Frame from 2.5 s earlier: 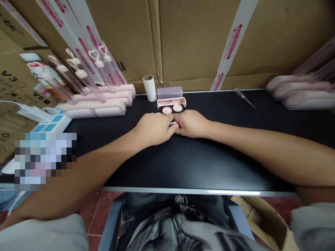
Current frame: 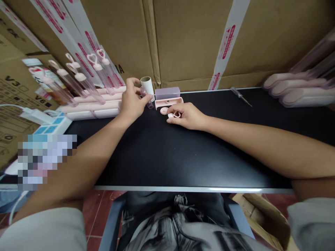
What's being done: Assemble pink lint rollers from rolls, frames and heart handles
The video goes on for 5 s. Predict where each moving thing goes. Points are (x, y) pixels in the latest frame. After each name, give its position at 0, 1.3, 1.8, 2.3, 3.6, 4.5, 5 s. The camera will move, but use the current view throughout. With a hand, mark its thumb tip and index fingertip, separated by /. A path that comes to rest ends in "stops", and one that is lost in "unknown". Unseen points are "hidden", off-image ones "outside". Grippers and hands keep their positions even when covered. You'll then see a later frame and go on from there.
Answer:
pink heart cap: (174, 116) (167, 117) (144, 103) stops
pink lint roller frame: (107, 107) (107, 107) (107, 107) (107, 107) hidden (158, 89) (166, 105)
white lint roll: (107, 114) (107, 114) (107, 114) (107, 114) hidden (169, 99) (171, 114)
translucent purple roller cover: (108, 114) (108, 114) (108, 114) (108, 114) hidden (181, 91) (197, 84)
clear pink handle tube: (92, 92) (92, 92) (92, 92) (92, 92) hidden (130, 99) (139, 103)
pink heart cap: (77, 73) (77, 73) (77, 73) (77, 73) hidden (93, 97) (113, 92)
left hand: (150, 97)/(141, 82) (164, 114)/(167, 112) (144, 101)/(143, 98) (146, 103)/(144, 94) unknown
right hand: (168, 122)/(168, 117) (168, 116)/(175, 111) (179, 103)/(181, 100) (178, 106)/(180, 104) (179, 105)/(180, 105) (174, 100)/(170, 87) (193, 91)/(197, 77)

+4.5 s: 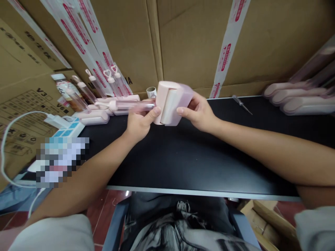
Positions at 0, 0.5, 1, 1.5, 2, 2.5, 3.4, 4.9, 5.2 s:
pink lint roller frame: (163, 100) (170, 113) (179, 125) (175, 116) (176, 124) (175, 127) stops
white lint roll: (172, 107) (175, 121) (181, 132) (174, 125) (175, 133) (174, 135) stops
translucent purple roller cover: (183, 102) (199, 93) (199, 102) stops
clear pink handle tube: (138, 107) (146, 110) (161, 115) (157, 112) (163, 111) (169, 114) (171, 112) stops
pink heart cap: (109, 106) (124, 102) (143, 104) (140, 102) (155, 94) (167, 94) (170, 92) stops
left hand: (161, 108)/(160, 104) (169, 118)/(166, 116) (176, 125)/(175, 125) (170, 120)/(171, 116) (173, 127)/(171, 121) (174, 130)/(171, 122) stops
right hand: (177, 109)/(173, 97) (196, 99)/(199, 86) (197, 97)/(196, 89) (177, 104)/(180, 116) (178, 126)/(185, 124) (177, 137)/(182, 128) (178, 139)/(180, 132) stops

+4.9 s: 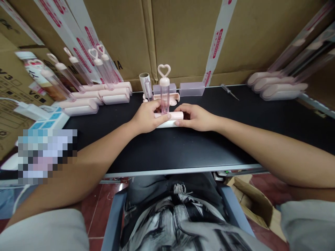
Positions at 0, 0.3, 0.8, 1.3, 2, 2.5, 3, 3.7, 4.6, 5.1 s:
pink lint roller frame: (170, 115) (170, 115) (170, 115) (170, 115) (169, 116) (168, 115) (170, 100) stops
white lint roll: (169, 123) (169, 123) (169, 123) (169, 123) (168, 125) (167, 123) (169, 109) stops
clear pink handle tube: (165, 99) (165, 99) (165, 99) (165, 99) (165, 98) (162, 96) (177, 75) (180, 85) (182, 82) (183, 80)
pink heart cap: (164, 76) (165, 76) (165, 76) (165, 76) (164, 75) (160, 72) (185, 44) (192, 69) (196, 62) (197, 59)
left hand: (170, 117)/(167, 110) (170, 117)/(168, 110) (170, 117)/(167, 110) (170, 117)/(168, 110) (171, 116)/(167, 111) (169, 114)/(166, 108) (168, 102)/(159, 92) (162, 94)/(155, 90) (163, 93)/(156, 91) (167, 98)/(159, 92)
right hand: (174, 125)/(175, 118) (174, 125)/(175, 118) (174, 125)/(174, 118) (175, 125)/(174, 118) (181, 128)/(168, 116) (182, 125)/(168, 113) (180, 117)/(175, 102) (176, 123)/(172, 105) stops

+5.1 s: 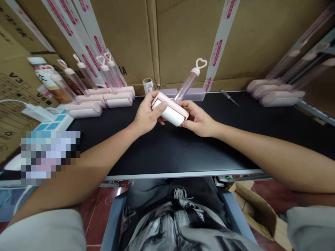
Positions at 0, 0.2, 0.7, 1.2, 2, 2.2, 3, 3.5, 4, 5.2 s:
pink lint roller frame: (173, 105) (173, 105) (174, 104) (173, 105) (173, 103) (174, 104) (176, 105) (179, 103) (193, 94) (188, 109)
white lint roll: (170, 114) (170, 115) (172, 115) (170, 114) (169, 113) (170, 115) (170, 117) (170, 117) (170, 121) (170, 125)
clear pink handle tube: (186, 86) (186, 87) (193, 84) (193, 82) (192, 87) (193, 87) (193, 89) (198, 88) (214, 81) (204, 84)
pink heart cap: (199, 68) (198, 69) (212, 61) (212, 55) (210, 67) (211, 66) (206, 70) (214, 67) (234, 67) (216, 62)
left hand: (170, 103)/(162, 97) (170, 104)/(162, 97) (175, 112)/(170, 102) (178, 117)/(176, 109) (177, 119)/(175, 108) (178, 122)/(178, 105) (179, 128)/(179, 116) (179, 128)/(178, 120) (169, 132)/(162, 126) (172, 132)/(168, 121)
right hand: (178, 126)/(176, 109) (178, 127)/(177, 110) (179, 125)/(181, 110) (179, 124)/(178, 109) (176, 125)/(176, 112) (179, 126)/(176, 112) (182, 125)/(175, 112) (181, 122)/(179, 112) (188, 114)/(189, 104) (182, 124)/(181, 114)

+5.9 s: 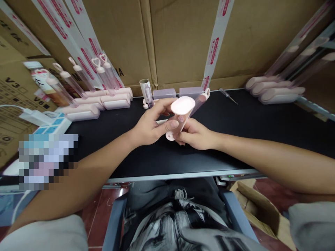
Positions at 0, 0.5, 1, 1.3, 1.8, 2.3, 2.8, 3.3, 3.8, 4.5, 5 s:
pink lint roller frame: (181, 119) (152, 97) (167, 115) (168, 116) (167, 116) (167, 118) (163, 115) (153, 110) (153, 103) (152, 110) (151, 126)
clear pink handle tube: (196, 105) (173, 85) (179, 117) (181, 118) (180, 118) (182, 116) (179, 113) (177, 107) (184, 97) (178, 111) (179, 122)
pink heart cap: (206, 95) (189, 71) hidden hidden hidden hidden hidden (198, 104) (213, 91) (205, 110) (198, 120)
left hand: (180, 125)/(178, 104) (162, 98)/(166, 89) (174, 117)/(174, 117) (173, 117)/(173, 118) (171, 114)/(172, 119) (169, 114)/(175, 119) (167, 111)/(171, 111) (158, 107)/(164, 106) (162, 101)/(167, 96) (156, 113)/(163, 111) (155, 125)/(167, 132)
right hand: (172, 137)/(176, 139) (178, 131)/(174, 126) (177, 124)/(173, 114) (177, 124)/(174, 114) (179, 124)/(175, 113) (181, 123)/(176, 110) (182, 121)/(176, 109) (189, 112)/(191, 113) (197, 101)/(197, 91) (197, 120)/(196, 121) (192, 127)/(190, 130)

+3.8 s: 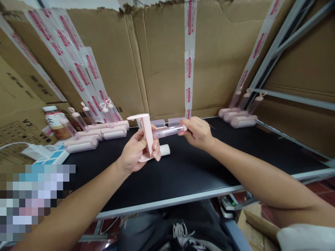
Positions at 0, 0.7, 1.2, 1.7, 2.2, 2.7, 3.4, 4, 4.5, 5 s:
pink lint roller frame: (147, 136) (146, 141) (146, 153) (140, 138) (140, 133) (147, 140) (160, 147) (163, 148) (156, 131) (186, 127)
clear pink handle tube: (169, 131) (166, 141) (167, 149) (159, 131) (152, 124) (164, 135) (172, 145) (177, 146) (205, 100) (201, 109)
pink heart cap: (185, 128) (182, 139) (179, 147) (191, 120) (193, 124) (196, 127) stops
left hand: (153, 136)/(156, 132) (149, 143)/(155, 141) (148, 153)/(158, 158) (146, 136)/(149, 139) (145, 126)/(150, 127) (152, 136)/(158, 137) (162, 146)/(166, 148) (166, 151)/(168, 152) (164, 128)/(156, 132) (184, 127)/(179, 128)
right hand: (179, 133)/(178, 126) (180, 147)/(181, 147) (176, 152)/(178, 155) (185, 121)/(185, 120) (193, 125)/(193, 124) (192, 122)/(193, 121) (171, 154)/(170, 148) (179, 152)/(176, 142) (204, 106)/(199, 105) unknown

